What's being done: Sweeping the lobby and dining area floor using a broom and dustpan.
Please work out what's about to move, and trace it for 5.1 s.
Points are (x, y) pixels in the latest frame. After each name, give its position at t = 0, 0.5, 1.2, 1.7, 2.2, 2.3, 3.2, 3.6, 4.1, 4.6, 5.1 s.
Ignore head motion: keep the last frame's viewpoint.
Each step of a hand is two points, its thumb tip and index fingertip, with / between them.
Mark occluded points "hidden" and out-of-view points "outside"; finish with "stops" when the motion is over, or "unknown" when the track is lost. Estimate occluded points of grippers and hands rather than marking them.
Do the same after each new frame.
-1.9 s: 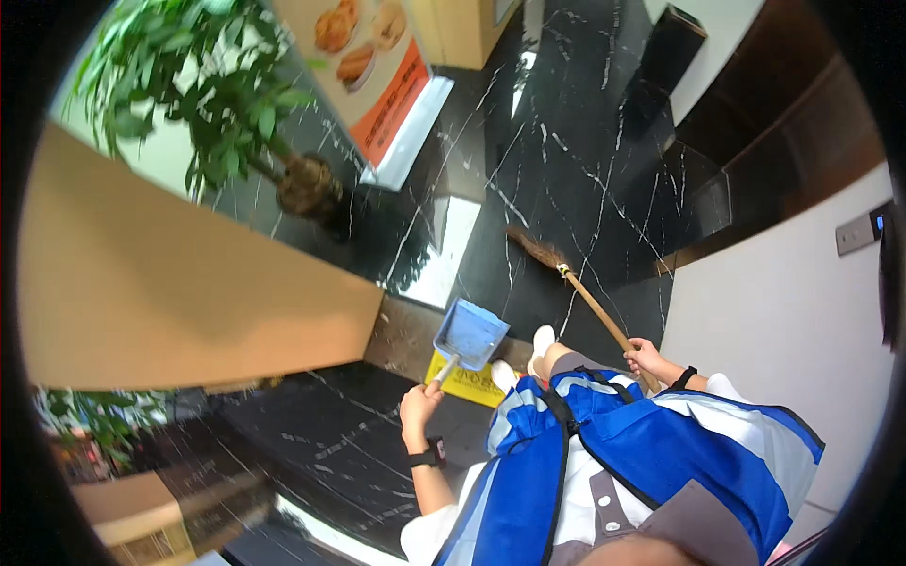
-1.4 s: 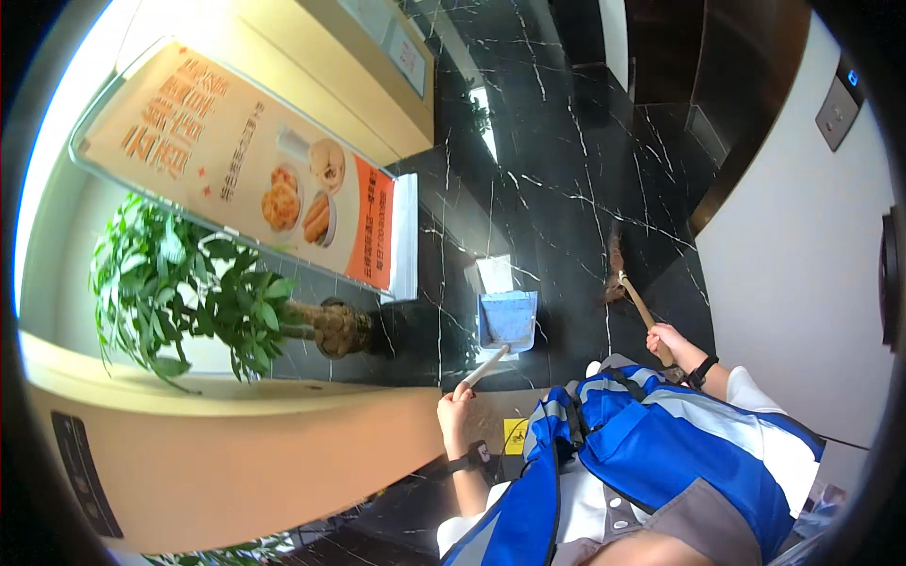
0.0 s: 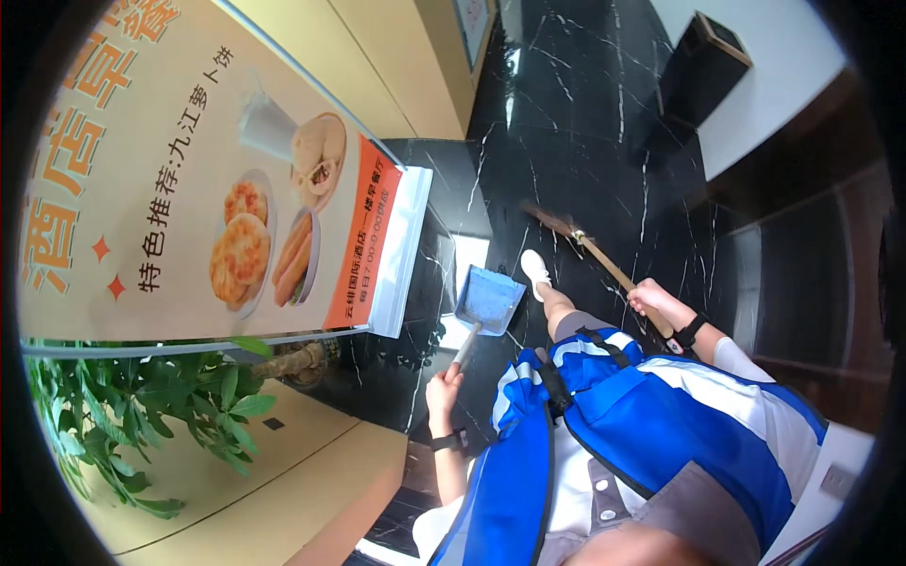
blue dustpan with long handle: (488, 301) (471, 223) (469, 209) (468, 212) (469, 229) (469, 234) (467, 259) (471, 267) (479, 243) (491, 182) (492, 225)
brown broom with wooden handle: (595, 252) (517, 141) (534, 191) (535, 175) (539, 182) (534, 190) (524, 174) (516, 218) (538, 175) (576, 112) (537, 131)
left hand: (461, 373)/(451, 376) (468, 286)/(458, 295) (456, 242)/(445, 253) (449, 239)/(438, 253) (455, 280)/(444, 287) (458, 284)/(446, 292) (454, 314)/(443, 321) (447, 328)/(434, 336) (435, 273)/(431, 286) (470, 239)/(462, 255) (492, 302)/(495, 317)
right hand: (628, 297)/(633, 302) (541, 170)/(540, 165) (592, 214)/(579, 201) (605, 205)/(591, 194) (589, 217)/(581, 202) (589, 227)/(579, 211) (586, 208)/(570, 192) (567, 245)/(555, 238) (601, 206)/(582, 197) (633, 149)/(619, 135) (637, 144)/(623, 135)

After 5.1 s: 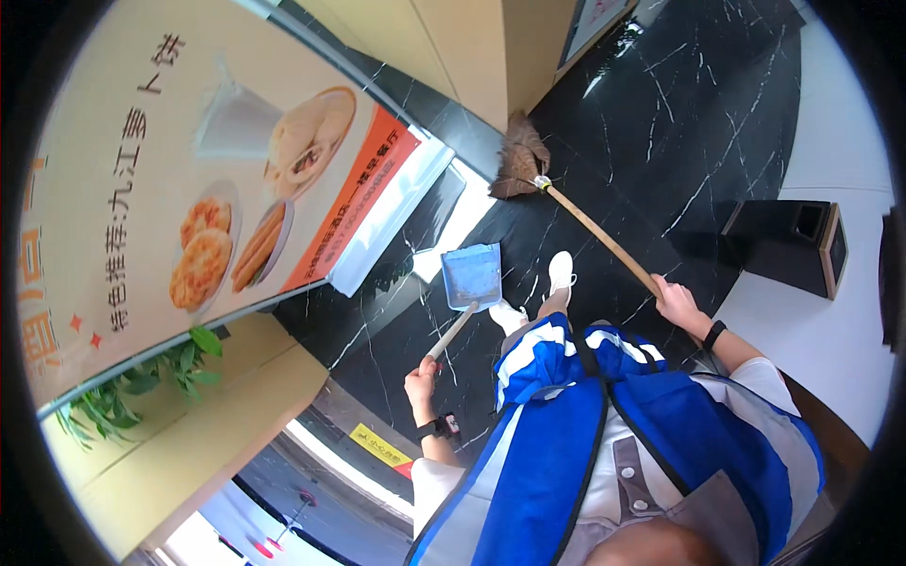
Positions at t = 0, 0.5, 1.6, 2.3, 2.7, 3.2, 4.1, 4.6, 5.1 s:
blue dustpan with long handle: (471, 277) (428, 307) (407, 328) (408, 354) (411, 359) (408, 358) (414, 362) (431, 334) (525, 225)
brown broom with wooden handle: (572, 209) (509, 238) (447, 296) (449, 281) (456, 339) (432, 315) (487, 276) (515, 269) (623, 252)
left hand: (430, 362)/(429, 371) (405, 378)/(405, 384) (398, 364)/(396, 371) (411, 394)/(408, 399) (415, 396)/(412, 401) (421, 406)/(416, 409) (420, 404)/(416, 410) (421, 372)/(414, 376) (473, 264)/(457, 259)
right hand: (661, 302)/(657, 280) (615, 328)/(621, 320) (591, 344)/(594, 331) (583, 314)/(584, 303) (581, 329)/(580, 317) (580, 332)/(581, 317) (577, 331)/(579, 321) (593, 334)/(589, 334) (619, 359)/(620, 354)

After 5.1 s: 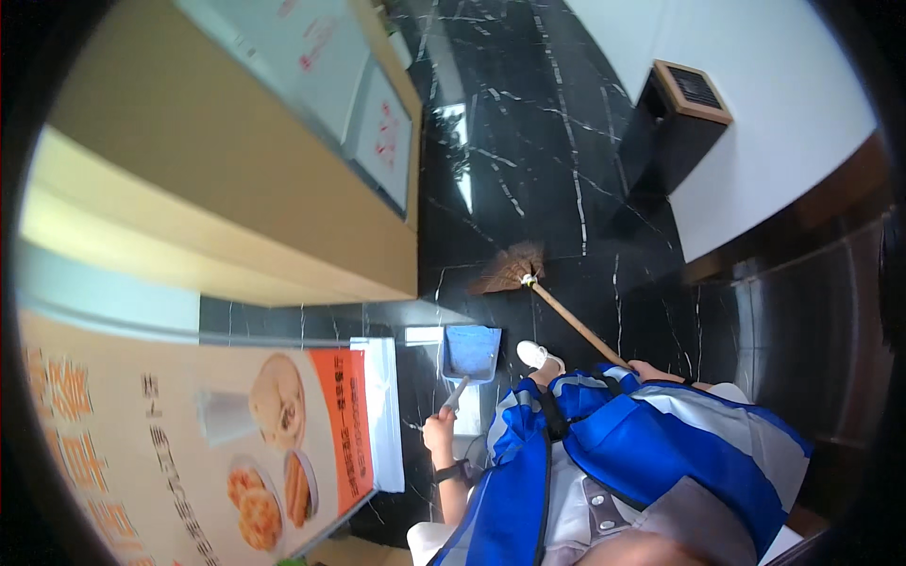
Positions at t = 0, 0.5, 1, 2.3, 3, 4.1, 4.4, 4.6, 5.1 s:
blue dustpan with long handle: (469, 354) (494, 262) (510, 254) (478, 112) (472, 60) (447, 14) (437, 9) (429, 6) outside
brown broom with wooden handle: (552, 303) (623, 256) (626, 223) (562, 83) (540, 42) outside outside outside outside
left hand: (454, 410)/(443, 415) (472, 326)/(463, 333) (472, 293)/(470, 309) (458, 130)/(461, 139) (452, 66)/(455, 71) (431, 16)/(434, 18) (424, 10)/(427, 13) (416, 7)/(419, 9) (399, 4)/(404, 5)
right hand: (622, 373)/(621, 368) (664, 336)/(666, 336) (659, 272)/(660, 277) (585, 109)/(588, 111) (562, 61)/(564, 62) (519, 5)/(520, 5) outside outside outside

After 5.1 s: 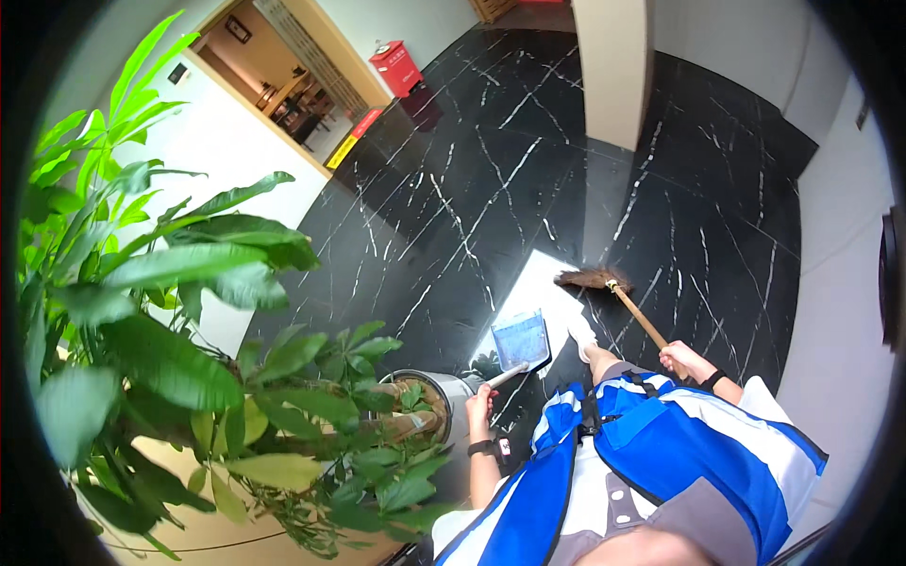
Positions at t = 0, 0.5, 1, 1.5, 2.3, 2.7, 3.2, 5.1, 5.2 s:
blue dustpan with long handle: (521, 342) (471, 306) (430, 262) (404, 199) (354, 132) (354, 123) (350, 108) (382, 73) (382, 73)
brown broom with wooden handle: (630, 304) (557, 214) (480, 169) (458, 110) (413, 66) (380, 42) (381, 44) (417, 30) (416, 29)
left hand: (486, 385)/(495, 394) (458, 336)/(467, 341) (411, 279)/(418, 281) (388, 227)/(396, 235) (348, 146)/(354, 147) (342, 136)/(347, 138) (333, 120)/(336, 122) (373, 79)/(372, 83) (373, 79)/(372, 83)
right hand: (661, 354)/(664, 358) (601, 252)/(606, 254) (518, 180)/(521, 182) (486, 122)/(490, 121) (431, 52)/(432, 51) (395, 31)/(394, 32) (390, 44)/(390, 43) (423, 33)/(425, 34) (423, 32)/(426, 33)

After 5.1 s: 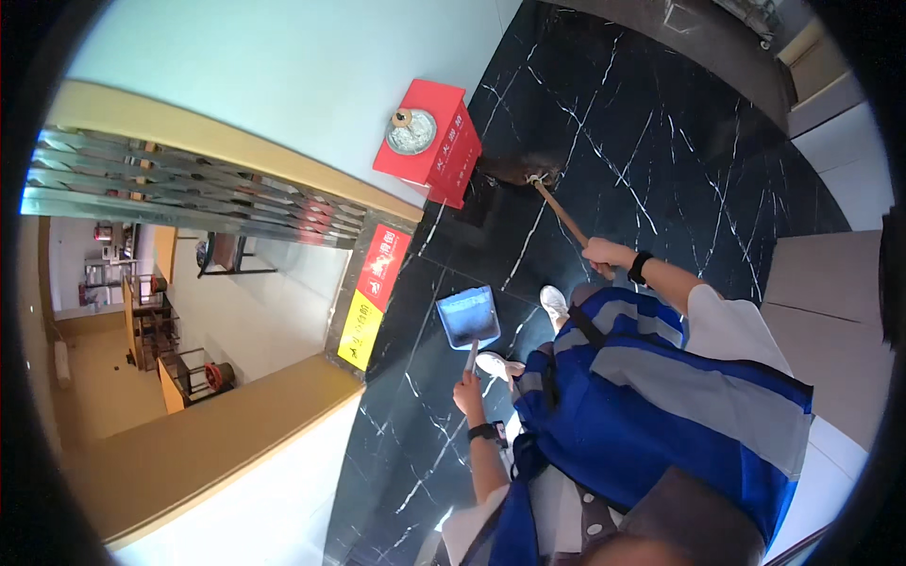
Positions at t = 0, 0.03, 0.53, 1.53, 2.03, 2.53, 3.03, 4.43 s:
blue dustpan with long handle: (469, 318) (469, 318) (469, 320) (468, 317) (469, 287) (488, 274) (483, 276) (475, 296)
brown broom with wooden handle: (551, 201) (551, 199) (567, 217) (551, 207) (568, 221) (563, 194) (567, 242) (555, 285)
left hand: (476, 374)/(471, 374) (477, 375)/(472, 375) (486, 368)/(481, 374) (478, 367)/(473, 371) (471, 333)/(464, 340) (480, 308)/(476, 314) (469, 295)/(462, 303) (469, 316)/(461, 326)
right hand: (589, 253)/(595, 261) (591, 254)/(598, 261) (627, 258)/(636, 265) (613, 253)/(619, 259) (640, 260)/(645, 262) (622, 239)/(629, 243) (647, 279)/(655, 282) (648, 291)/(651, 293)

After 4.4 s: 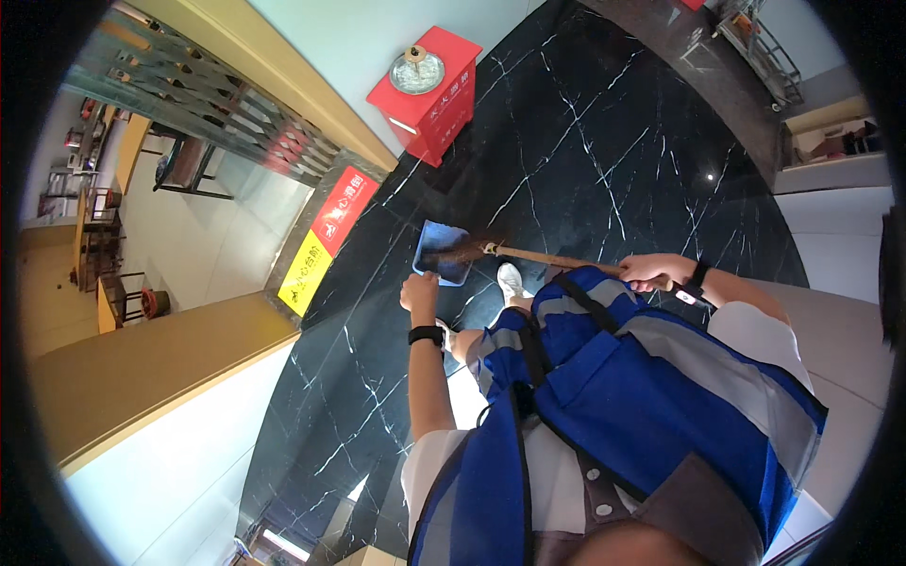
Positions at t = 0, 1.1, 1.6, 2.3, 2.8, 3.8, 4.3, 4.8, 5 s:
blue dustpan with long handle: (442, 253) (441, 265) (435, 265) (374, 310) (355, 315) (340, 348) (298, 339) (256, 291) (224, 273)
brown broom with wooden handle: (529, 256) (530, 237) (535, 262) (490, 246) (412, 308) (379, 273) (300, 254) (236, 223) (222, 212)
left hand: (432, 273)/(420, 282) (419, 300)/(408, 308) (404, 308)/(393, 312) (364, 356)/(356, 358) (353, 345)/(348, 353) (352, 406)/(353, 410) (315, 389)/(324, 397) (264, 353)/(278, 364) (237, 336)/(252, 346)
right hand: (622, 281)/(623, 284) (601, 281)/(612, 285) (633, 285)/(638, 284) (547, 293)/(558, 297) (476, 341)/(481, 341) (461, 321)/(469, 319) (379, 278)/(383, 271) (291, 211)/(293, 206) (264, 195)/(266, 191)

